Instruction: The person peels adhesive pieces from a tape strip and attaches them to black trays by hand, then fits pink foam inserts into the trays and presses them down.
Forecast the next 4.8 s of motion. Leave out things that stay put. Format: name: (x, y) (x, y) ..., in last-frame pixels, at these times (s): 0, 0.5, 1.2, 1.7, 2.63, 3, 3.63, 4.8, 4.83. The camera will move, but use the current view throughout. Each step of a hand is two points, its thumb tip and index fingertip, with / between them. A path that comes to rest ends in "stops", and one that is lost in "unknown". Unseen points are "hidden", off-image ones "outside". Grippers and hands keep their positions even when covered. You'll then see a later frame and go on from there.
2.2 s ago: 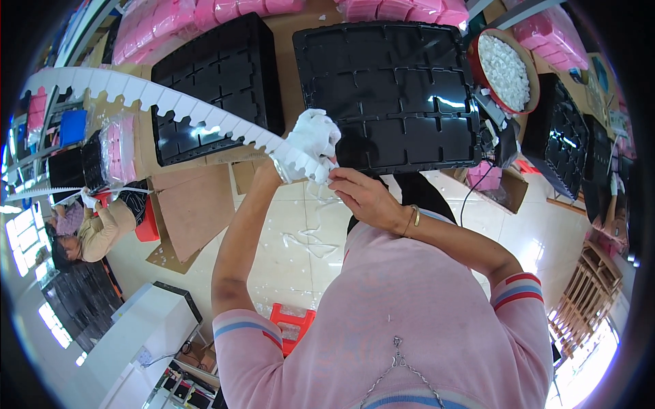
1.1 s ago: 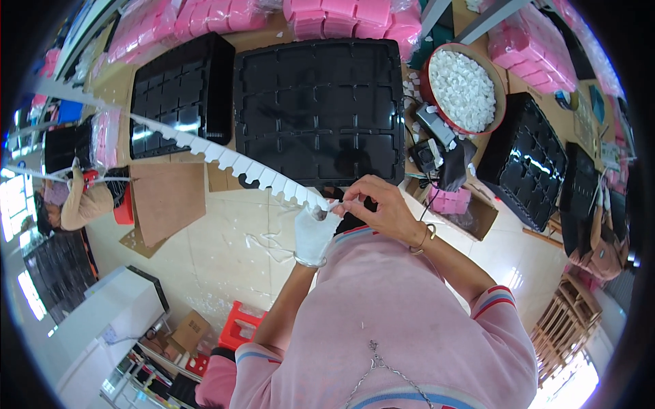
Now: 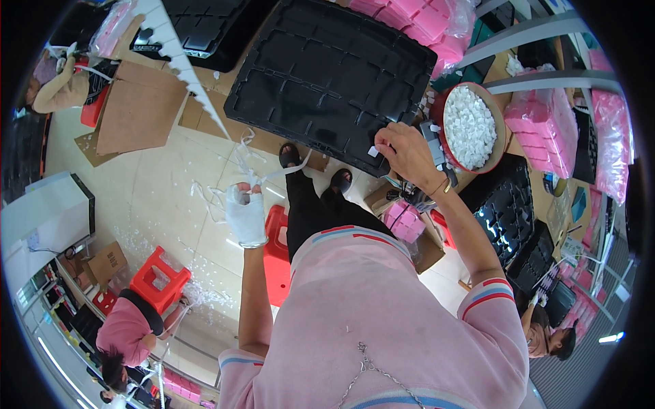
white notched adhesive tape strip: (184, 70) (227, 111) (231, 86) (264, 63) (130, 113) (133, 101) (112, 57) outside outside
small white adhesive piece: (374, 151) (373, 152) (444, 133) hidden hidden hidden hidden hidden hidden
small white adhesive piece: hidden hidden hidden (363, 169) (413, 61) (412, 62) hidden hidden hidden
left hand: (256, 185)/(250, 189) (286, 177)/(278, 176) (307, 169)/(299, 164) (362, 175)/(353, 165) (221, 175)/(220, 186) (230, 161)/(230, 167) (197, 142)/(195, 144) outside (352, 0)/outside
right hand: (381, 146)/(383, 143) (380, 146)/(382, 145) (454, 138)/(451, 129) (371, 168)/(371, 161) (423, 59)/(424, 56) (420, 59)/(420, 55) (465, 112)/(462, 104) (429, 34)/(432, 32) (433, 36)/(436, 34)

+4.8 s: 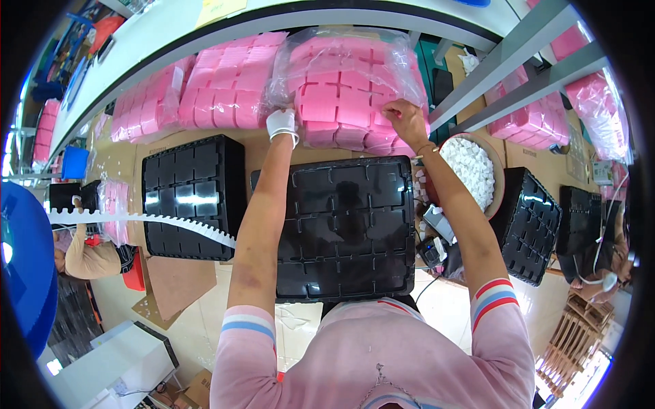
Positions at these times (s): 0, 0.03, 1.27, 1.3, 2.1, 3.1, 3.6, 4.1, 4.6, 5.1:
pink foam insert sheet: (343, 90) (355, 90) (336, 213) (336, 216) (336, 228) (338, 224) (335, 218) (335, 229) stops
left hand: (302, 107)/(299, 105) (306, 107)/(304, 105) (262, 249)/(258, 229) (264, 254)/(259, 234) (271, 264)/(271, 252) (286, 189)/(266, 176) (271, 166)/(254, 164) (295, 211)/(271, 190) (294, 246)/(272, 225) (286, 259)/(252, 242)
right hand: (392, 114)/(393, 109) (396, 114)/(397, 109) (393, 247)/(394, 246) (393, 253)/(394, 252) (389, 272)/(389, 268) (379, 176)/(402, 155) (397, 159)/(410, 152) (373, 220)/(391, 194) (384, 239)/(408, 218) (400, 259)/(423, 240)

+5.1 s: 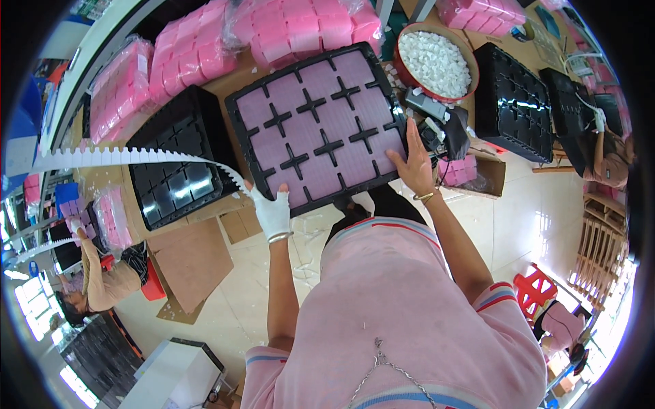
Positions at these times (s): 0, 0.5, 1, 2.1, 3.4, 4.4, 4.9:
white notched adhesive tape strip: (148, 156) (148, 156) (148, 156) (148, 156) (148, 156) (149, 139) (149, 207)
black plastic tray: (319, 127) (320, 128) (319, 128) (315, 128) (172, 164) stops
left hand: (281, 185)/(243, 181) (289, 197)/(248, 177) (279, 194)/(250, 171) (309, 208)/(285, 174) (208, 184)/(196, 198) (279, 217)/(273, 210) (332, 243)/(341, 226)
right hand: (398, 148)/(412, 117) (407, 159)/(413, 118) (403, 160)/(409, 118) (418, 159)/(421, 105) (212, 151)/(201, 126) (224, 180)/(220, 188) (210, 163)/(207, 202)

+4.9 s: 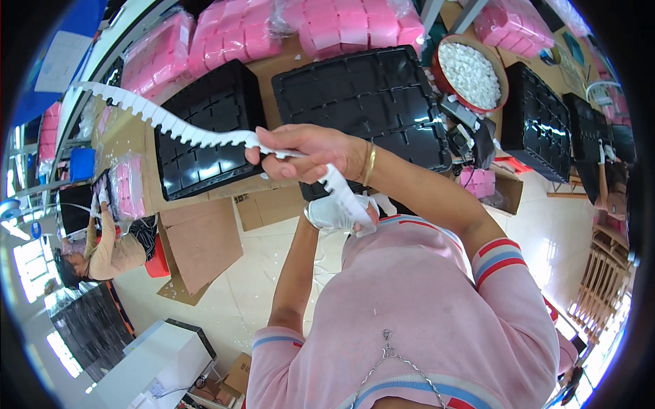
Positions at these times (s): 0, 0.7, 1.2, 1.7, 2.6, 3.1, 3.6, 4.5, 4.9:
white notched adhesive tape strip: (210, 138) (248, 137) (279, 97) (240, 136) (202, 192) (210, 169) (218, 136) (232, 120) (218, 160)
small white adhesive piece: hidden hidden (394, 166) (395, 116) (399, 64) (401, 61) (406, 80) (398, 64) (397, 61)
left hand: (362, 229)/(371, 215) (380, 176)/(370, 156) (375, 163)/(375, 161) (360, 168)/(359, 171) (347, 232)/(346, 228) (350, 197)/(350, 199) (355, 193)/(354, 199) stops
right hand: (265, 124)/(255, 161) (394, 166)/(390, 169) (400, 159)/(399, 155) (405, 111)/(408, 107) (401, 60)/(401, 56) (404, 60)/(402, 57) (412, 75)/(409, 72) (400, 59)/(398, 55) (401, 74)/(399, 70)

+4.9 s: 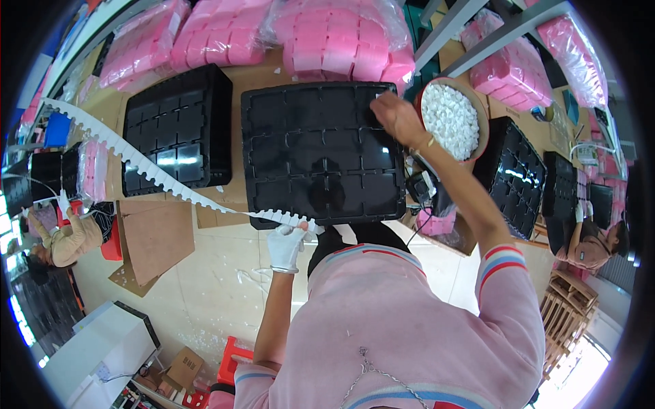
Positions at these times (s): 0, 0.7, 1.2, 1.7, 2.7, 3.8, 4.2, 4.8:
white notched adhesive tape strip: (169, 183) (192, 154) (190, 169) (196, 141) (192, 169) (196, 160) (193, 161) (189, 163)
small white adhesive piece: (378, 96) (379, 96) (382, 96) (379, 97) (371, 123) (377, 96) (385, 106) (397, 121)
left hand: (305, 223)/(303, 231) (322, 217)/(322, 220) stops
right hand: (378, 110)/(377, 105) (387, 97)/(386, 92) (385, 91)/(384, 85) (386, 112)/(386, 107) (380, 122)/(380, 118) (379, 96)/(377, 88) (379, 99)/(378, 94) (407, 121)/(406, 117)

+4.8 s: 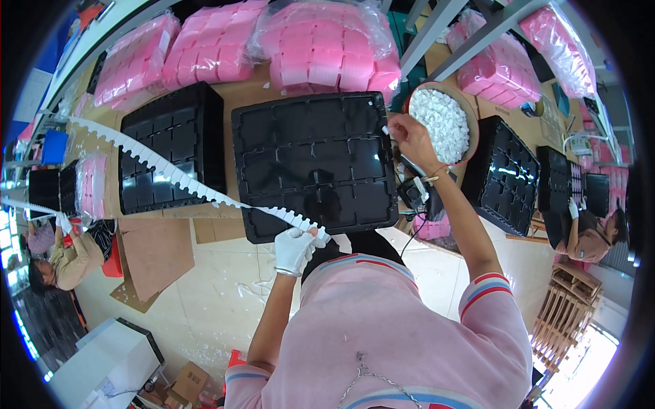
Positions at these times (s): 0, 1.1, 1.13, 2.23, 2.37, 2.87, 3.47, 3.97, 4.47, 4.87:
white notched adhesive tape strip: (184, 180) (187, 184) (189, 186) (183, 183) (172, 201) (188, 186) (188, 184) (189, 181) (185, 177) (188, 175)
small white adhesive piece: hidden hidden hidden (378, 214) (378, 215) (372, 219) (364, 224) (380, 208) stops
left hand: (315, 227)/(315, 236) (313, 229)/(316, 237) (312, 228)/(316, 237) (303, 253)/(306, 264) (307, 252)/(310, 262) (310, 235)/(313, 235) (307, 241)/(309, 240) (304, 240)/(306, 238) stops
right hand: (395, 129)/(394, 125) (443, 135)/(442, 128) (437, 133)/(433, 129) (387, 209)/(386, 209) (385, 209)/(384, 208) (377, 216)/(379, 212) (369, 218)/(367, 215) (384, 206)/(381, 201) (384, 202)/(383, 199) (384, 200)/(386, 197)

